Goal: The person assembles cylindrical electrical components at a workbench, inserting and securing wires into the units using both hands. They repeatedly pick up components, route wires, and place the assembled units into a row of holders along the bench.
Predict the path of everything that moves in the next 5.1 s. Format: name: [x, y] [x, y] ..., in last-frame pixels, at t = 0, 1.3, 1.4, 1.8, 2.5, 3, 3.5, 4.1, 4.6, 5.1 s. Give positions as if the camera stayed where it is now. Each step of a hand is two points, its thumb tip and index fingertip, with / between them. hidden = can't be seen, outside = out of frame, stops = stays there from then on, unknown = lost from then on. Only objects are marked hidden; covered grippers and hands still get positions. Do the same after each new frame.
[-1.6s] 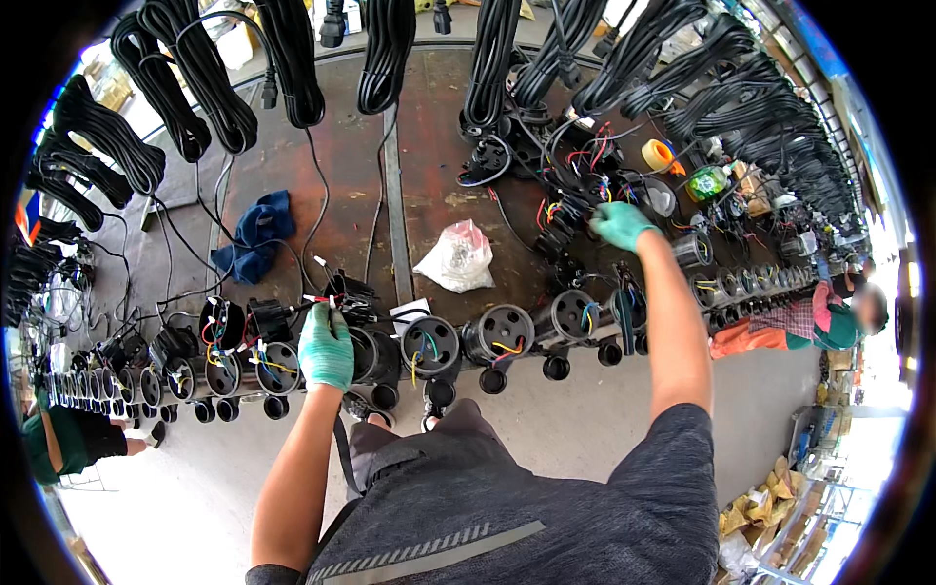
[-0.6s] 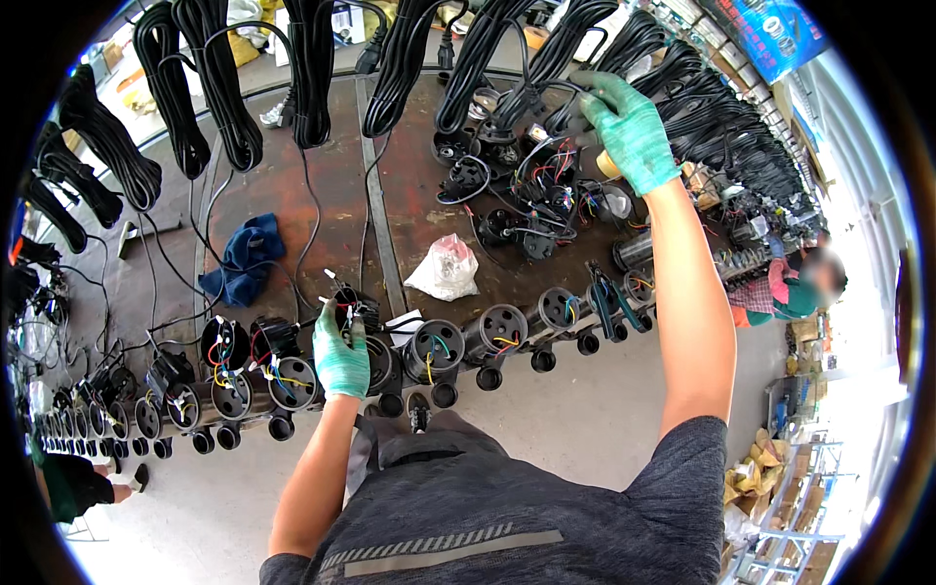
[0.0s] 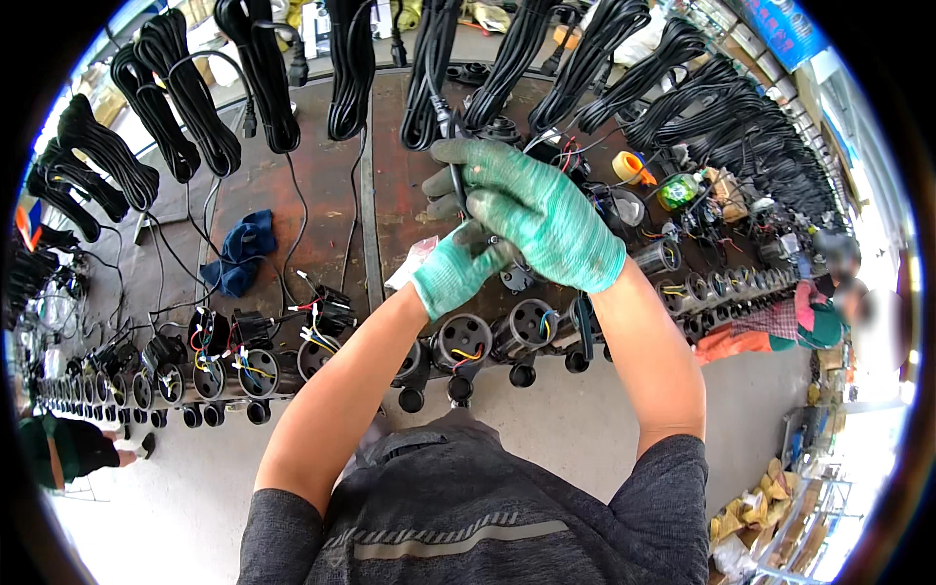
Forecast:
black round end cap with coloured wires and power cord: hidden [541, 193] [540, 189] [507, 275] [399, 318] [384, 332] [386, 340] [300, 321] [349, 322] [371, 342]
left hand: [509, 250]/[494, 220] [403, 251]/[431, 250] [404, 250]/[433, 250] [337, 236]/[396, 229] [373, 315]/[379, 286] [361, 334]/[355, 302] [371, 339]/[366, 305] [285, 303]/[282, 272] [321, 320]/[307, 284] [361, 340]/[343, 301]
right hand: [478, 206]/[436, 152] [545, 195]/[548, 184] [551, 191]/[555, 180] [519, 216]/[525, 221] [445, 293]/[426, 298] [418, 361]/[426, 361] [440, 388]/[441, 396] [523, 395]/[522, 417] [391, 365]/[379, 354] [426, 380]/[433, 411]

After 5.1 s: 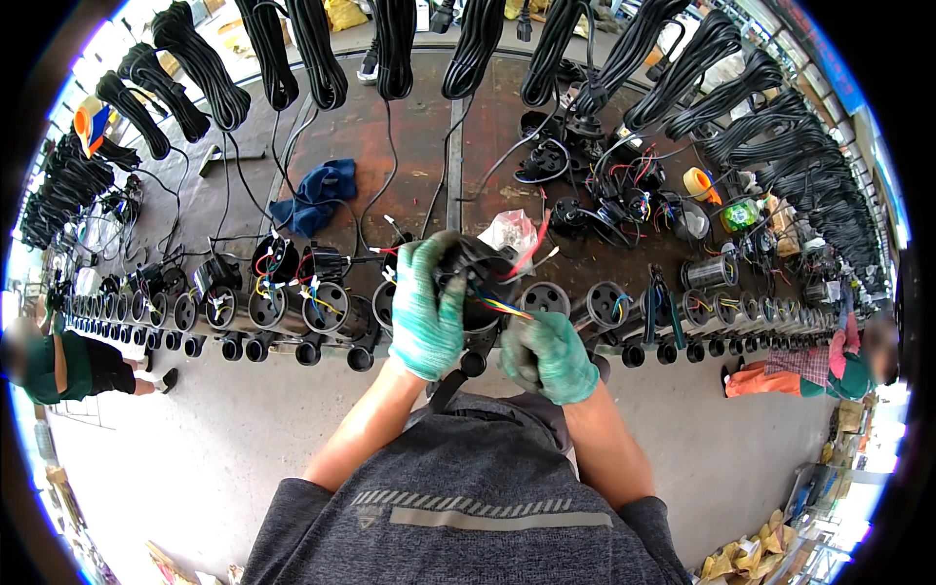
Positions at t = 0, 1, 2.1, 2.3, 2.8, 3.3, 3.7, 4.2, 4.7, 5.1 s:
black round end cap with coloured wires and power cord: [471, 278] [464, 300] [483, 290] [483, 289] [483, 292] [484, 295] [477, 294] stops
left hand: [457, 278]/[449, 236] [454, 286]/[442, 257] [484, 306]/[496, 290] [488, 302]/[494, 290] [489, 302]/[489, 292] [491, 306]/[495, 293] [488, 312]/[495, 294] [484, 314]/[496, 298] stops
right hand: [524, 321]/[518, 358] [528, 354]/[542, 320] [511, 307]/[522, 305] [555, 289]/[559, 269] [523, 329]/[526, 316] [521, 313]/[519, 298] [507, 308]/[510, 298] [507, 310]/[501, 320] [507, 319]/[508, 308] [518, 314]/[515, 311]

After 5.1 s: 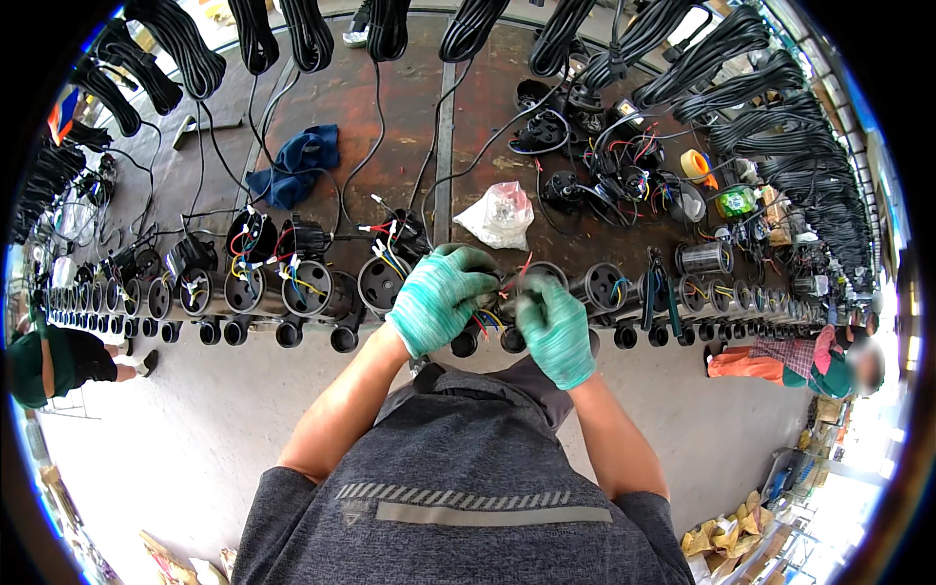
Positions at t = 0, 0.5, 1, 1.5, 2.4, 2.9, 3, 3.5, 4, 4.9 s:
crimping pliers with dark green handles: [657, 285] [657, 285] [657, 285] [657, 285] [657, 285] [657, 285] [657, 285] [657, 285] [654, 284] [509, 301]
small white wire crimp cap: hidden hidden hidden hidden [525, 252] [497, 273] [493, 273] stops
left hand: [485, 300]/[494, 283] [485, 301]/[493, 285] [483, 301]/[492, 282] [481, 288]/[486, 271] [474, 284]/[479, 268] [472, 286]/[477, 269] [472, 287]/[477, 270] [470, 290]/[484, 271] stops
right hand: [516, 298]/[512, 293] [519, 298]/[512, 297] [505, 303]/[503, 284] [507, 201]/[502, 198] [531, 253]/[525, 253] [506, 279]/[505, 275] [503, 278]/[500, 273] [487, 278]/[491, 278] [636, 306]/[668, 270] [519, 335]/[516, 278]

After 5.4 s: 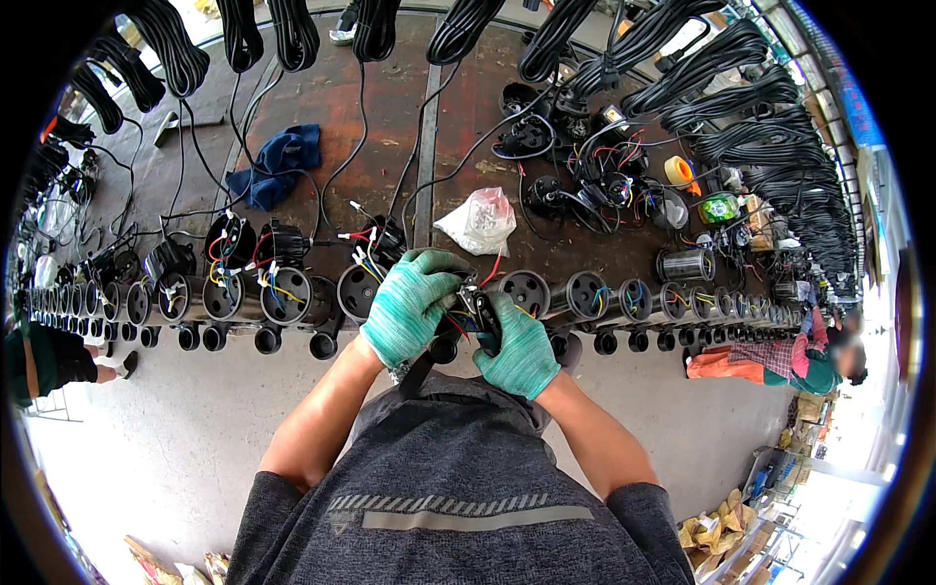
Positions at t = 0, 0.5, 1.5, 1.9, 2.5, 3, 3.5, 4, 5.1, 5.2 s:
crimping pliers with dark green handles: [481, 314] [522, 325] [596, 288] stops
small white wire crimp cap: [469, 288] hidden hidden [445, 270] [443, 265] [439, 262] [452, 267] [448, 266] [440, 267] [440, 267]
left hand: [451, 301]/[465, 279] [468, 305]/[471, 287] [444, 286]/[466, 272] [449, 302]/[465, 286] [461, 304]/[469, 284] [460, 295]/[465, 279] [465, 302]/[470, 284] stops
right hand: [487, 347]/[484, 293] [520, 361]/[511, 288] [465, 343]/[474, 327] [474, 313]/[479, 306] [529, 272]/[525, 265] [513, 305]/[515, 297] [495, 309]/[491, 293] [487, 300]/[490, 290] [494, 300]/[486, 304] [487, 305]/[487, 293]

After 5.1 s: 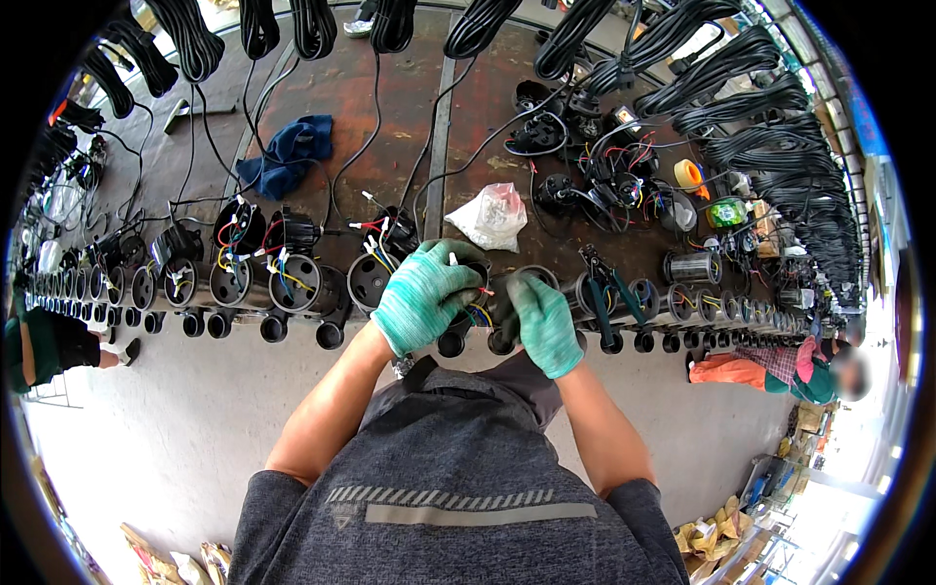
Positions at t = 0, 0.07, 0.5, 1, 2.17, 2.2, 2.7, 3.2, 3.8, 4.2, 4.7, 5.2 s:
crimping pliers with dark green handles: [604, 284] [604, 284] [604, 284] [604, 284] [604, 284] [604, 284] [604, 284] [604, 284] [598, 285] [546, 314] [499, 315] [489, 309]
small white wire crimp cap: hidden hidden hidden hidden hidden hidden [511, 279] [485, 284] [488, 287] [486, 285] [486, 285] [482, 264]
left hand: [474, 299]/[479, 280] [473, 300]/[478, 280] [474, 300]/[481, 282] [474, 300]/[482, 280] [472, 295]/[480, 277] [472, 295]/[480, 277] [470, 292]/[479, 277] [471, 292]/[478, 278] [473, 293]/[476, 278] [465, 294]/[473, 276] [466, 293]/[474, 275] [458, 288]/[471, 267]
right hand: [504, 293]/[496, 298] [497, 298]/[497, 287] [503, 295]/[490, 304] [492, 293]/[494, 281] [503, 214]/[507, 203] [502, 212]/[507, 201] [510, 290]/[509, 274] [491, 288]/[495, 278] [588, 321]/[617, 264] [544, 341]/[555, 289] [506, 344]/[509, 288] [483, 340]/[489, 282]

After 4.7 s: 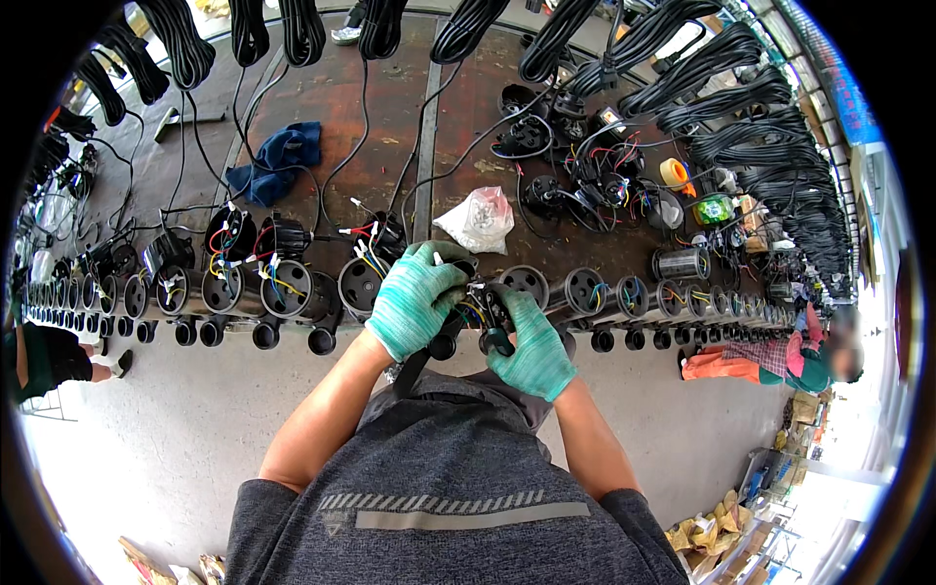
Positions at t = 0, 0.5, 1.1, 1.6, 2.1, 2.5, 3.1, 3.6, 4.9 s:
black round end cap with coloured wires and power cord: [450, 269] [445, 267] [447, 268] [435, 271] [440, 232] [405, 239] [399, 218] [419, 234] [423, 239]
crimping pliers with dark green handles: [490, 314] [480, 308] [585, 272] [591, 284] stops
small white wire crimp cap: [477, 285] [472, 265] [464, 273] [434, 257] hidden hidden hidden hidden hidden
left hand: [456, 294]/[464, 275] [448, 289]/[461, 268] [447, 285]/[456, 267] [423, 274]/[434, 256] [415, 203]/[412, 158] [421, 251]/[425, 237] [422, 249]/[429, 234] [451, 277]/[460, 261] [449, 288]/[455, 275]
right hand: [497, 344]/[500, 288] [475, 341]/[480, 282] [577, 282]/[594, 249] [469, 320]/[471, 310] [470, 236]/[473, 234] [417, 239]/[431, 236] [423, 317]/[443, 294] [483, 316]/[482, 306] [478, 291]/[474, 282]

